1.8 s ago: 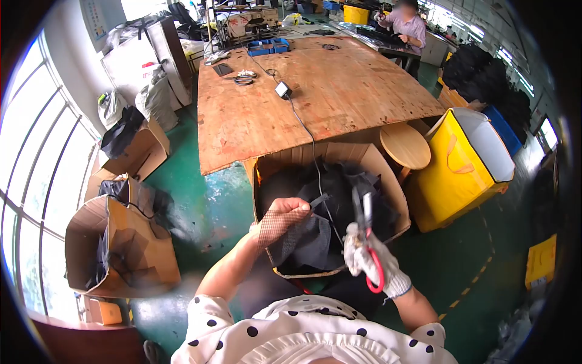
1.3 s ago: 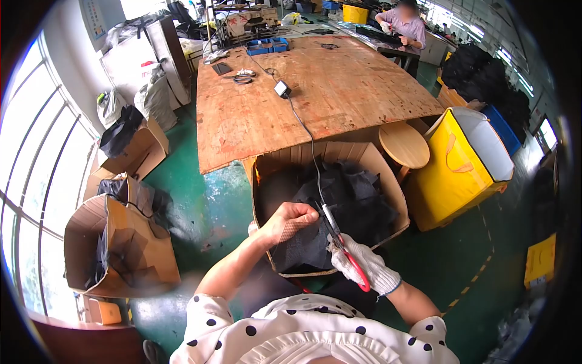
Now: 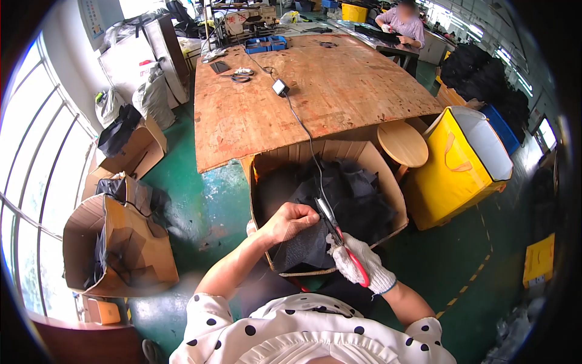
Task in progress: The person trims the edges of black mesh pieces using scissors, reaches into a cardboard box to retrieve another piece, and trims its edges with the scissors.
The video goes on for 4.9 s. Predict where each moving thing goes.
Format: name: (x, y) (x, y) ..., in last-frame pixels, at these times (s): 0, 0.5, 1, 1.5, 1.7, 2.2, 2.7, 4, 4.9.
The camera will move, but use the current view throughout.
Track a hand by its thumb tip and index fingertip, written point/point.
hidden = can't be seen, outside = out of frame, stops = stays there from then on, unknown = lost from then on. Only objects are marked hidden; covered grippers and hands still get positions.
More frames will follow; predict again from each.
red-handled scissors: (340, 240) (448, 206) (432, 210) (409, 192) (406, 196) (409, 209) (376, 221) (326, 204) (294, 207)
black mesh piece: (303, 242) (301, 235) (328, 228) (308, 218) hidden hidden hidden hidden hidden
open cardboard box of mesh: (118, 246) (118, 246) (118, 246) (118, 246) (118, 246) (118, 246) (118, 246) (108, 251) (135, 259)
left hand: (317, 217)/(316, 225) (298, 195)/(293, 175) (321, 242)/(328, 218) (303, 224)/(303, 215) (301, 221)/(301, 216) (296, 221)/(296, 223) (173, 223)/(171, 215) (115, 253)/(104, 254) (166, 269)/(161, 271)
right hand: (337, 242)/(330, 245) (448, 209)/(428, 196) (433, 213)/(418, 202) (404, 194)/(399, 192) (403, 196)/(396, 198) (397, 209)/(393, 210) (360, 218)/(357, 230) (311, 221)/(319, 206) (277, 226)/(284, 212)

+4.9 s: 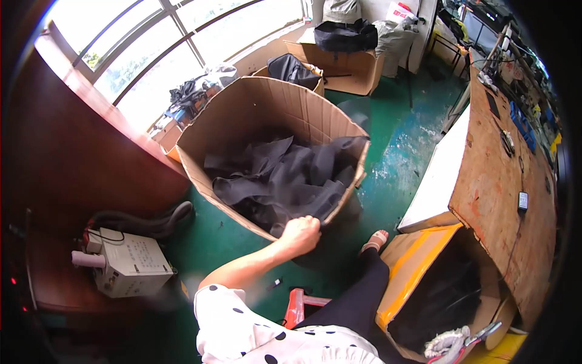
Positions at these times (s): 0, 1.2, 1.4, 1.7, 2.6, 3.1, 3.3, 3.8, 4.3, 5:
red-handled scissors: (469, 343) (462, 356) outside outside outside outside outside outside hidden hidden
long black mesh strip: (282, 173) (291, 84) (455, 343) (423, 356) outside outside (423, 363) (432, 363) (446, 362) (453, 363)
left hand: (318, 233)/(311, 227) (209, 84)/(221, 65) (479, 307)/(506, 278) (459, 345)/(457, 342) (449, 355)/(443, 355) (448, 355)/(441, 354) (448, 354)/(442, 354) (452, 355)/(449, 352) (436, 360)/(441, 343) (456, 353)/(451, 354)
right hand: (450, 338)/(460, 333) (459, 350)/(443, 353) outside/(450, 360) outside outside/(431, 362) outside/(427, 363) outside/(425, 361) outside/(457, 363) outside unknown

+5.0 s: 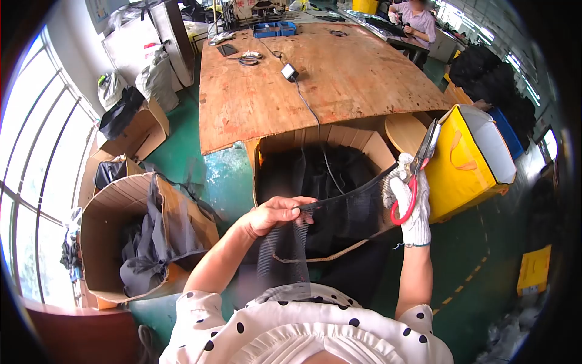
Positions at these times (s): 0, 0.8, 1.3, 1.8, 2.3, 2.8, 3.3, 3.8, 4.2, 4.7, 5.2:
red-handled scissors: (416, 170) (372, 242) (344, 230) (345, 218) (353, 224) (347, 231) (343, 225) (359, 224) (350, 228) stops
long black mesh strip: (323, 218) (301, 211) (304, 209) (306, 211) (307, 219) (309, 218) (313, 221) (315, 221) (312, 225) stops
left hand: (300, 212)/(307, 216) (304, 187)/(315, 194) (306, 191)/(315, 198) (309, 190)/(318, 196) (311, 192)/(320, 192) (301, 184)/(310, 191) (299, 188)/(302, 198) (315, 189)/(312, 200) (324, 200)/(320, 214) stops
right hand: (396, 180)/(402, 159) (371, 235)/(364, 242) (343, 233)/(333, 239) (346, 219)/(335, 230) (353, 222)/(339, 227) (352, 233)/(336, 241) (345, 231)/(326, 236) (361, 223)/(347, 231) (349, 222)/(339, 236) stops

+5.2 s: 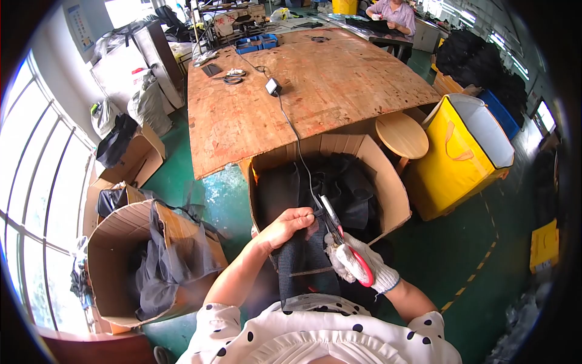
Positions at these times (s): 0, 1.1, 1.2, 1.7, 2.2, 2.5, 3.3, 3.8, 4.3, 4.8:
red-handled scissors: (341, 238) (398, 176) (403, 173) (402, 162) (402, 241) (348, 251) (342, 224) (385, 185) (406, 173) (433, 182)
long black mesh strip: (303, 242) (328, 236) (328, 235) (320, 226) (299, 228) (300, 234) (303, 240) (324, 229) (326, 230) (301, 233)
left hand: (313, 215)/(311, 230) (309, 242)/(307, 227) (304, 237)/(299, 228) (297, 215)/(309, 222) (299, 199)/(316, 198) (301, 205)/(316, 207) (309, 208)/(320, 210) (309, 212)/(312, 209) (299, 225)/(300, 233) (289, 205)/(302, 211)
right hand: (340, 234)/(332, 248) (379, 184)/(382, 177) (383, 184)/(387, 173) (382, 175)/(387, 162) (397, 217)/(395, 221) (346, 244)/(338, 256) (341, 226)/(332, 235) (367, 189)/(368, 179) (386, 180)/(389, 171) (431, 178)/(426, 173)

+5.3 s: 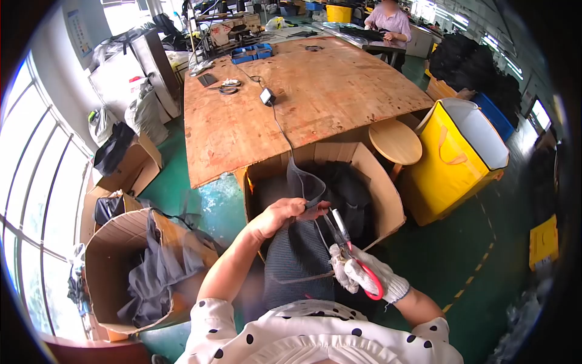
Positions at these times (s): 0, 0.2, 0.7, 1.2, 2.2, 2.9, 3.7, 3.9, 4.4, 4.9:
red-handled scissors: (348, 250) (343, 245) (338, 234) (357, 213) (401, 177) (411, 190) (350, 211) (347, 213) (402, 179) (397, 178)
long black mesh strip: (298, 238) (298, 238) (301, 242) (304, 233) (327, 227) (314, 205) (307, 247) (307, 247) (328, 232) (318, 233)
left hand: (303, 207)/(318, 213) (305, 213)/(314, 220) (308, 215)/(320, 216) (313, 209)/(320, 196) (309, 219)/(311, 230) (281, 214)/(289, 209) (303, 224)/(301, 227) (303, 226)/(303, 230) (306, 241)/(308, 235) (292, 221)/(306, 220)
right hand: (350, 249)/(336, 260) (343, 248)/(331, 258) (335, 241)/(328, 247) (340, 222)/(345, 208) (395, 169)/(393, 175) (394, 188)/(400, 187) (348, 210)/(337, 206) (335, 219)/(332, 207) (379, 180)/(388, 175) (376, 184)/(382, 177)

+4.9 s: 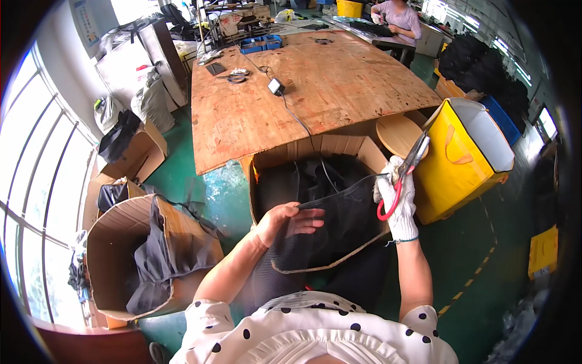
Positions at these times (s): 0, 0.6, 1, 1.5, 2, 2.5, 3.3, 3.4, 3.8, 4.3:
red-handled scissors: (404, 172) (358, 239) (339, 237) (336, 222) (351, 201) (387, 176) (400, 175) (404, 177) (412, 184) (405, 186)
long black mesh strip: (323, 223) (301, 225) (297, 228) (301, 230) (310, 238) (329, 223) (334, 222) (337, 235) (303, 209) (299, 217)
left hand: (297, 209)/(311, 209) (298, 198)/(309, 198) (298, 201)/(308, 202) (305, 201)/(316, 200) (326, 202)/(333, 185) (304, 222)/(305, 216) (304, 215)/(310, 199) (313, 217)/(314, 203) (305, 197)/(301, 228) (301, 194)/(306, 209)
right hand: (382, 176)/(388, 170) (357, 226)/(353, 235) (337, 235)/(332, 246) (335, 226)/(327, 234) (332, 213)/(341, 191) (378, 174)/(376, 166) (379, 186)/(381, 172) (385, 187)/(388, 168) (390, 186)/(395, 176) (400, 178)/(397, 189)

